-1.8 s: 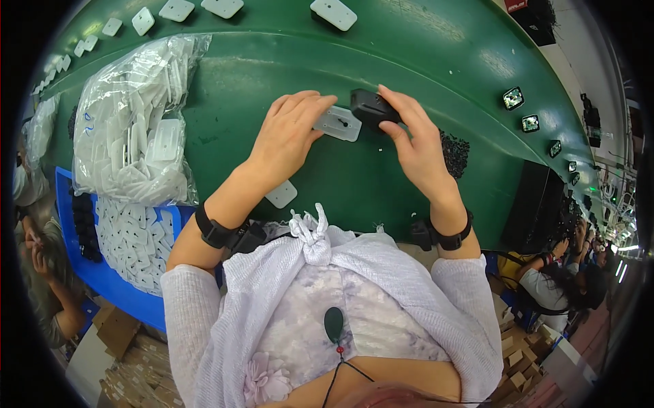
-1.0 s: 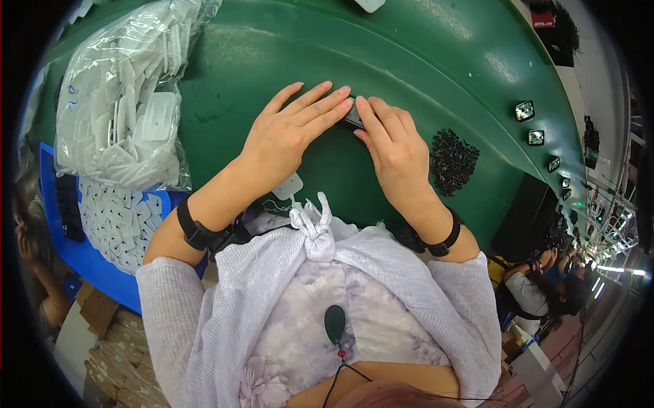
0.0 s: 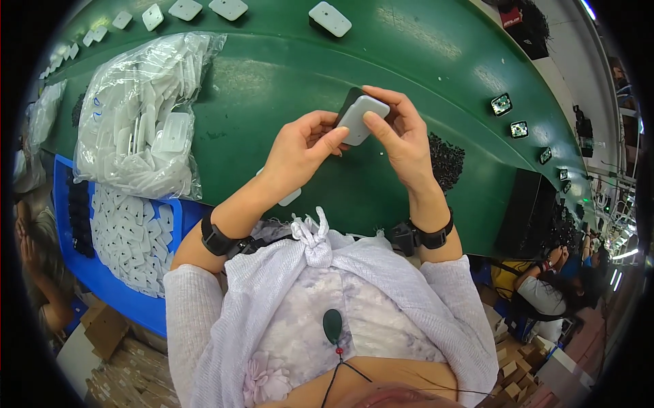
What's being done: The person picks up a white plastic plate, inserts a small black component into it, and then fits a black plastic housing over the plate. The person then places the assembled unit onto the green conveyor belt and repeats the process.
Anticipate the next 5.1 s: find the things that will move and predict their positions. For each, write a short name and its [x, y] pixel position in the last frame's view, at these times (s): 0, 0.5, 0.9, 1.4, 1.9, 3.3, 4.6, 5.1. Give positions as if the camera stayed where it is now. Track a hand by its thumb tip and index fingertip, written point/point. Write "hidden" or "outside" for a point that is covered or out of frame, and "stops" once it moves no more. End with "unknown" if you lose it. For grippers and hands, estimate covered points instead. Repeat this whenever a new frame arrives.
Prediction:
white plastic plate: [362, 119] [367, 103] [398, 41] [323, 89] [327, 100] [386, 17] stops
black plastic housing: [352, 103] [353, 86] [410, 37] [310, 69] [314, 85] hidden hidden hidden
white plastic plate: [175, 133] [175, 133] [175, 133] [175, 133] [175, 133] [195, 124] [328, 141] [350, 142]
small black pin: hidden hidden hidden hidden hidden hidden [431, 134] [370, 114]
left hand: [344, 129]/[345, 122] [348, 115]/[353, 106] [226, 102]/[221, 82] [313, 106]/[299, 64] [318, 109]/[314, 70] [185, 130]/[181, 116] [342, 129]/[342, 116] [363, 123]/[361, 116]
right hand: [367, 116]/[367, 90] [366, 98]/[367, 71] [397, 35]/[402, 20] [335, 70]/[333, 57] [332, 92]/[339, 72] [414, 62]/[416, 56] [434, 125]/[437, 123] [372, 117]/[377, 106]

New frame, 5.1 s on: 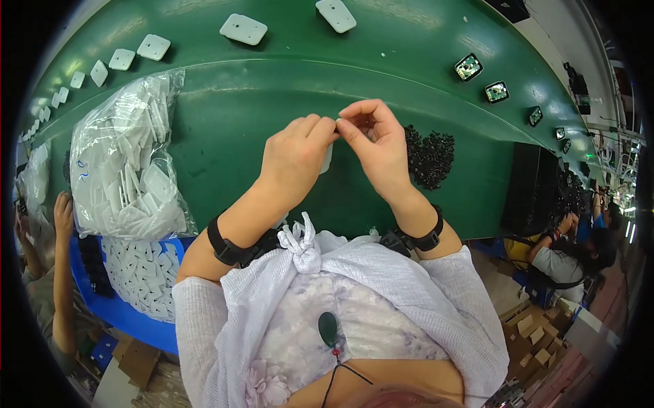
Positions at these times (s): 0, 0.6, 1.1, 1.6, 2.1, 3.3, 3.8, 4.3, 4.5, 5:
white plastic plate: [323, 155] [299, 117] [311, 143] [329, 160] [310, 134] [313, 134] [301, 129] [320, 135] [309, 135] [304, 127]
small black pin: [338, 121] [329, 128] [313, 132] [325, 113] [300, 126] [306, 141] [303, 136] [300, 132] [299, 131] [299, 124]
black plastic housing: [468, 67] [468, 67] [468, 67] [468, 67] [468, 67] [468, 67] [468, 67] [468, 67] [468, 67] [431, 54]
left hand: [333, 132]/[329, 125] [286, 117]/[287, 96] [306, 140]/[310, 131] [329, 159]/[329, 138] [296, 133]/[298, 121] [297, 140]/[300, 133] [285, 141]/[283, 140] [295, 132]/[300, 127] [285, 113]/[290, 108] [312, 139]/[293, 104]
right hand: [340, 124]/[344, 112] [332, 129]/[337, 125] [322, 130]/[324, 130] [330, 119]/[333, 115] [310, 129]/[315, 124] [319, 148]/[323, 145] [298, 138]/[307, 140] [309, 144]/[326, 135] [328, 139]/[343, 118] [416, 34]/[436, 37]

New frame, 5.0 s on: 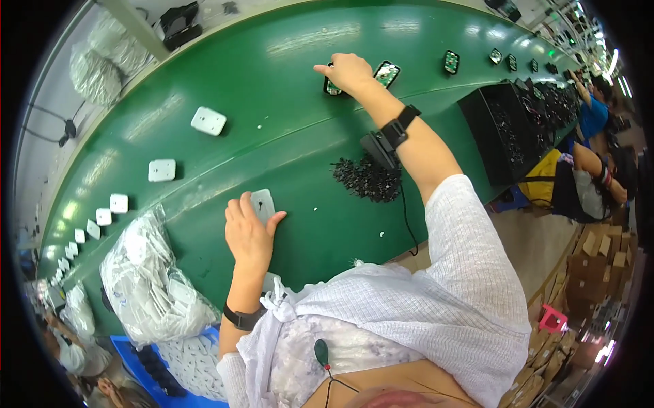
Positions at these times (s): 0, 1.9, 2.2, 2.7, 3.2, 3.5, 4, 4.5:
white plastic plate: [262, 207] [249, 222] [252, 220] [256, 216] [244, 227] [241, 219] [256, 123] [249, 120]
black plastic housing: [334, 81] [260, 209] [263, 209] [265, 188] [250, 193] [251, 193] [284, 102] hidden
left hand: [277, 211]/[247, 192] [249, 224]/[259, 199] [267, 224]/[259, 198] [267, 201]/[253, 188] [261, 203]/[263, 200] [260, 203]/[263, 202] [246, 258]/[245, 241] [252, 286]/[262, 267]
right hand: [314, 71]/[335, 60] [285, 210]/[267, 200] [286, 209]/[267, 201] [271, 188]/[260, 174] [267, 193]/[257, 171] [259, 194]/[252, 173] [285, 97]/[271, 90] [304, 93]/[305, 82]

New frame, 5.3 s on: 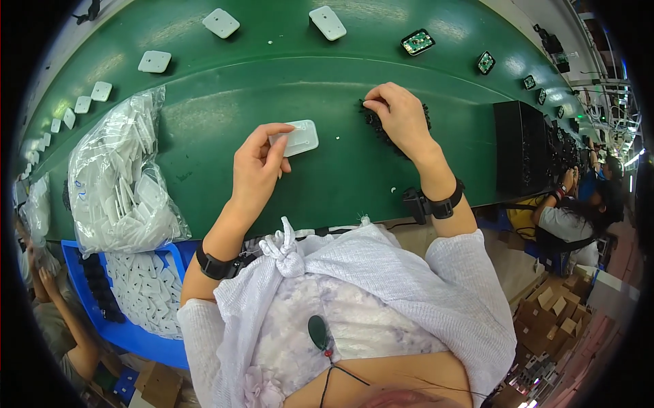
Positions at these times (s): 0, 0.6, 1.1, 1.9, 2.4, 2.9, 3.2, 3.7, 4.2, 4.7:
white plastic plate: [294, 138] [324, 117] [307, 120] [301, 119] [307, 131] [260, 135] [262, 133] [284, 126] [280, 138] [287, 139]
small black pin: [363, 103] [324, 110] [306, 109] [298, 126] [299, 133] [257, 129] [262, 129] [287, 124] hidden hidden
black plastic housing: [417, 42] [417, 42] [417, 42] [417, 42] [417, 42] [401, 35] [411, 40] [319, 82] [273, 127] [278, 127]
left hand: [284, 140]/[288, 129] [313, 115]/[320, 99] [295, 119]/[305, 106] [291, 128]/[292, 131] [296, 137]/[300, 128] [253, 110]/[255, 108] [259, 120]/[251, 104] [272, 140]/[273, 106] [250, 141]/[264, 113] [257, 153]/[270, 122]
right hand: [369, 102]/[373, 97] [334, 110]/[331, 95] [314, 108]/[316, 103] [303, 132]/[314, 128] [307, 132]/[320, 124] [387, 22]/[406, 22] [394, 37]/[407, 29] [318, 87]/[321, 65] [292, 134]/[280, 114] [297, 136]/[282, 120]

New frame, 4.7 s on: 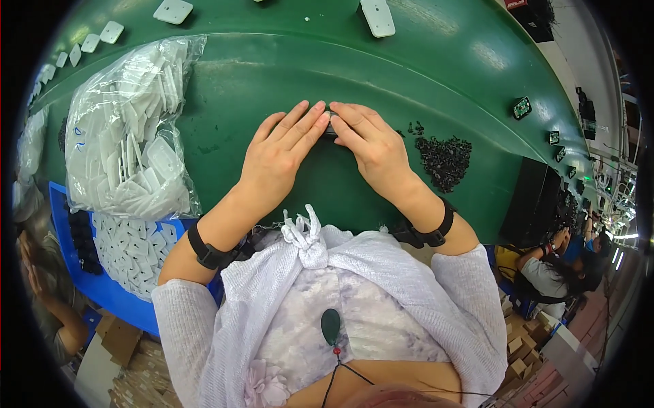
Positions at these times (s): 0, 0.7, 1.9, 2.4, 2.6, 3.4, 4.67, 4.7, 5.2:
white plastic plate: [330, 135] [364, 113] [410, 35] stops
black plastic housing: [331, 123] [367, 89] [417, 40] stops
left hand: [297, 142]/[323, 115] [351, 126]/[348, 118] [99, 262]/[102, 255] [69, 199]/[87, 189] [68, 203]/[90, 189] [68, 195]/[77, 183] [68, 183]/[81, 201] [69, 184]/[82, 201] [66, 187]/[86, 198]
right hand: [345, 137]/[337, 118] [364, 113]/[370, 79] outside [233, 67]/[230, 61] [226, 67]/[226, 64] [232, 75]/[231, 72] [251, 78]/[252, 78] [251, 78]/[252, 78] [257, 79]/[256, 78]

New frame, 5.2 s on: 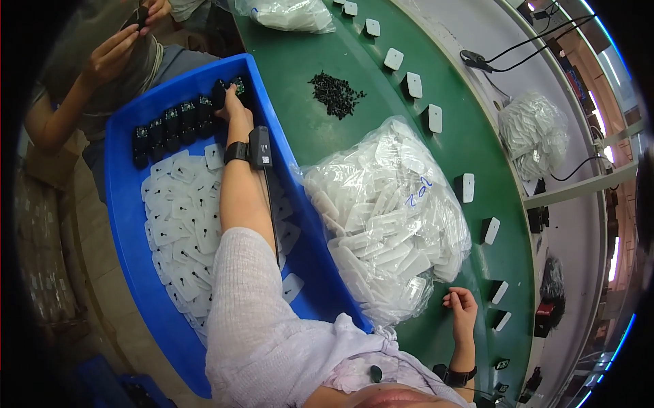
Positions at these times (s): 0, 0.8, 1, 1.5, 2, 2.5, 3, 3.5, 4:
bunch of black plastic housings: [229, 93] [235, 96] [225, 105] [477, 191] [495, 391] [466, 402] [464, 406] hidden hidden
left hand: [235, 82]/[216, 111] [218, 92]/[230, 85] [215, 100]/[229, 93] [469, 190]/[473, 180] [495, 394]/[501, 379] [458, 398]/[479, 384] [464, 397]/[486, 388] [462, 312]/[490, 296] [227, 162]/[213, 144]
right hand: [453, 292]/[450, 288] [452, 298]/[451, 293] [451, 291]/[450, 286] [532, 230]/[528, 195] [499, 402]/[501, 395] outside outside [499, 379]/[511, 370] [399, 292]/[398, 280]

